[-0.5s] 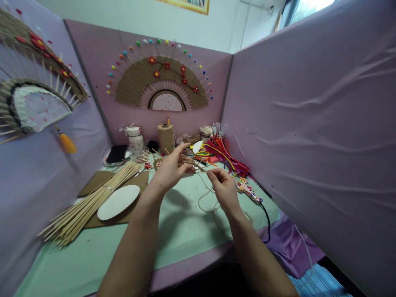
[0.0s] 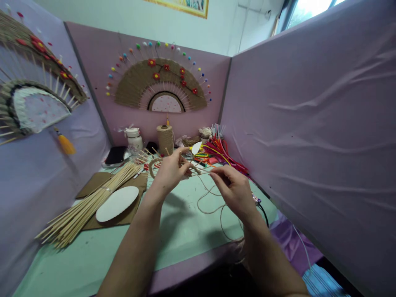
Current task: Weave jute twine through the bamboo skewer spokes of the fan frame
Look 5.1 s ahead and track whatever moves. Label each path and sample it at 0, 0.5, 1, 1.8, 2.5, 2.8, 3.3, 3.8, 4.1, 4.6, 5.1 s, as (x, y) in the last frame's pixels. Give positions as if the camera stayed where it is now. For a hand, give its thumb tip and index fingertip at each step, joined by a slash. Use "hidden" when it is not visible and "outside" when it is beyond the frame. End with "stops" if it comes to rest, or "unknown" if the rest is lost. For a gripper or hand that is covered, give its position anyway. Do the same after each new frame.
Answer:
bamboo skewer fan frame: (176, 167) (175, 167) (173, 169) (184, 148) (164, 159) (155, 161) (155, 162) (157, 163) (158, 162) (161, 162) (157, 161)
strand of jute twine: (209, 200) (210, 200) (208, 204) (204, 202) (219, 193) (219, 195) (220, 193) (219, 193) (219, 193) (221, 193) (216, 194)
left hand: (191, 164)/(191, 150) (190, 163)/(189, 150) (193, 164)/(194, 155) (198, 160)/(198, 148) (176, 166)/(182, 165) (167, 164)/(174, 160) (170, 166)/(175, 161) (174, 168)/(178, 162) (172, 168)/(176, 161) (173, 169)/(180, 164) (167, 169)/(176, 163)
right hand: (212, 173)/(210, 175) (217, 173)/(217, 175) (201, 187)/(201, 183) (212, 156)/(207, 160) (191, 163)/(189, 166) (189, 165)/(188, 167) (190, 166)/(190, 167) (189, 167)/(190, 169) (189, 167)/(189, 170) (195, 167)/(194, 169) (194, 167)/(198, 171)

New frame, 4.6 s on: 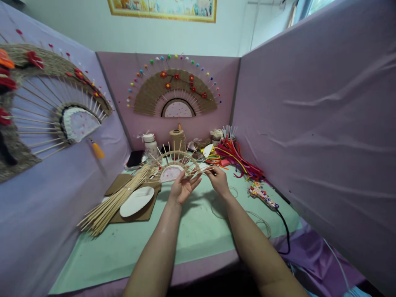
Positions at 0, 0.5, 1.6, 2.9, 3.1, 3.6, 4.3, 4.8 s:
bamboo skewer fan frame: (173, 164) (169, 164) (170, 162) (172, 163) (173, 164) (180, 167) stops
strand of jute twine: (232, 196) (227, 196) (224, 188) (217, 184) (216, 184) (230, 181) (233, 182) (234, 182)
left hand: (185, 171)/(191, 166) (179, 171)/(187, 165) (179, 174)/(186, 170) (183, 174)/(192, 169) (185, 174)/(193, 170) (193, 178)/(201, 173) (194, 178)/(201, 174) (196, 182)/(203, 176)
right hand: (205, 169)/(204, 171) (204, 169)/(208, 173) (206, 166)/(204, 162) (216, 166)/(216, 169) (209, 167)/(209, 170) (206, 168)/(206, 172) (209, 167)/(208, 170) (210, 167)/(208, 170)

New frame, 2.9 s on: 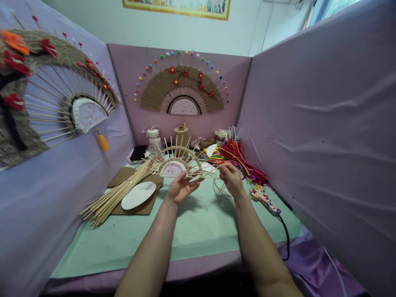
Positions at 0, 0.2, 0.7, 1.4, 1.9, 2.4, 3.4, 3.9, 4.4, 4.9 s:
bamboo skewer fan frame: (176, 160) (177, 161) (184, 165) (184, 164) (184, 165) (186, 166) (184, 166) (190, 167) stops
strand of jute twine: (220, 184) (218, 184) (232, 182) (236, 183) (237, 183) (237, 184) (222, 183) (223, 183) (238, 183) (223, 189)
left hand: (186, 171)/(195, 167) (188, 172)/(196, 168) (196, 176)/(204, 172) (197, 177)/(204, 173) (198, 180)/(206, 175) (199, 185)/(206, 175) (196, 179)/(202, 174) (200, 184)/(207, 179) (200, 189)/(206, 180) (198, 187)/(208, 176)
right hand: (220, 166)/(219, 169) (213, 167)/(212, 170) (209, 167)/(209, 171) (213, 167)/(211, 170) (214, 167)/(211, 169) (212, 168)/(211, 171) (225, 166)/(225, 170) (219, 167)/(220, 170) (213, 167)/(213, 171) (222, 164)/(224, 172)

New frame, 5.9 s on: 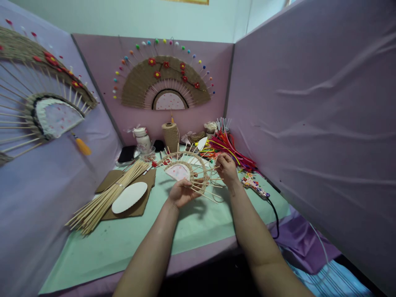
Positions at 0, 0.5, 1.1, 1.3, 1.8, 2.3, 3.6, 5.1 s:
bamboo skewer fan frame: (184, 167) (184, 166) (186, 168) (188, 169) (187, 169) (184, 166) (191, 176) (198, 176)
strand of jute twine: (217, 183) (217, 184) (218, 185) (218, 189) (230, 174) (229, 174) (219, 182) (233, 172)
left hand: (190, 185)/(201, 179) (191, 186)/(201, 177) (191, 188)/(201, 179) (191, 190)/(203, 177) (191, 187)/(203, 176) (189, 186)/(197, 176) (185, 191)/(197, 190) (196, 192)/(202, 192)
right hand: (218, 155)/(220, 160) (219, 154)/(220, 160) (218, 158)/(220, 162) (212, 161)/(214, 165) (206, 159)/(208, 163) (200, 163)/(204, 167) (216, 164)/(220, 166) (213, 160)/(216, 164)

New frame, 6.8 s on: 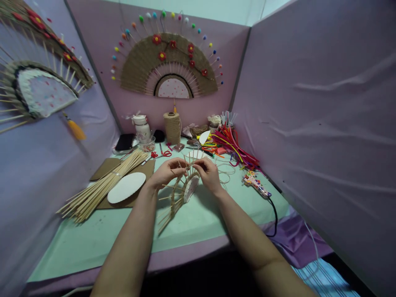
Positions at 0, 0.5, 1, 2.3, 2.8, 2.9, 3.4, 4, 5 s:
strand of jute twine: (224, 172) (228, 172) (230, 171) stops
left hand: (188, 171)/(188, 166) (188, 176)/(189, 170) (189, 177)/(189, 171) (189, 172)/(193, 162) (188, 175)/(192, 162) (188, 175)/(192, 162) (187, 176)/(191, 164) (187, 180)/(191, 167) (184, 172)/(181, 162)
right hand: (194, 164)/(194, 167) (197, 161)/(199, 164) (199, 158)/(200, 160) (200, 163)/(197, 164) (200, 163)/(196, 162) (201, 163)/(198, 160) (202, 162)/(203, 158) (205, 154)/(203, 151) (203, 161)/(204, 161)

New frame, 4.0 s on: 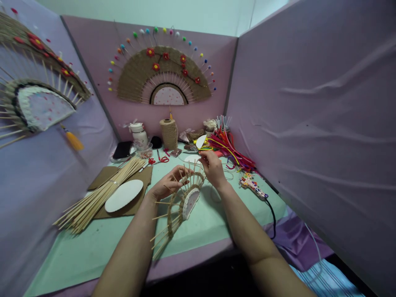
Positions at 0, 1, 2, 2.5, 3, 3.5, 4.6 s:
bamboo skewer fan frame: (184, 195) (182, 192) (192, 157) (186, 161) (195, 156) stops
strand of jute twine: (228, 174) (227, 174) (211, 184) (225, 182) (210, 188) (207, 187) (209, 183)
left hand: (183, 186)/(187, 172) (180, 177)/(177, 168) (158, 166)/(153, 162) (188, 169)/(172, 157) (197, 152)/(189, 122) (192, 153)/(187, 123) (195, 151)/(195, 132)
right hand: (201, 158)/(198, 156) (199, 166)/(200, 165) (210, 141)/(210, 142) (200, 156)/(198, 155) (202, 148)/(200, 148) (201, 156)/(198, 149) (211, 138)/(208, 139)

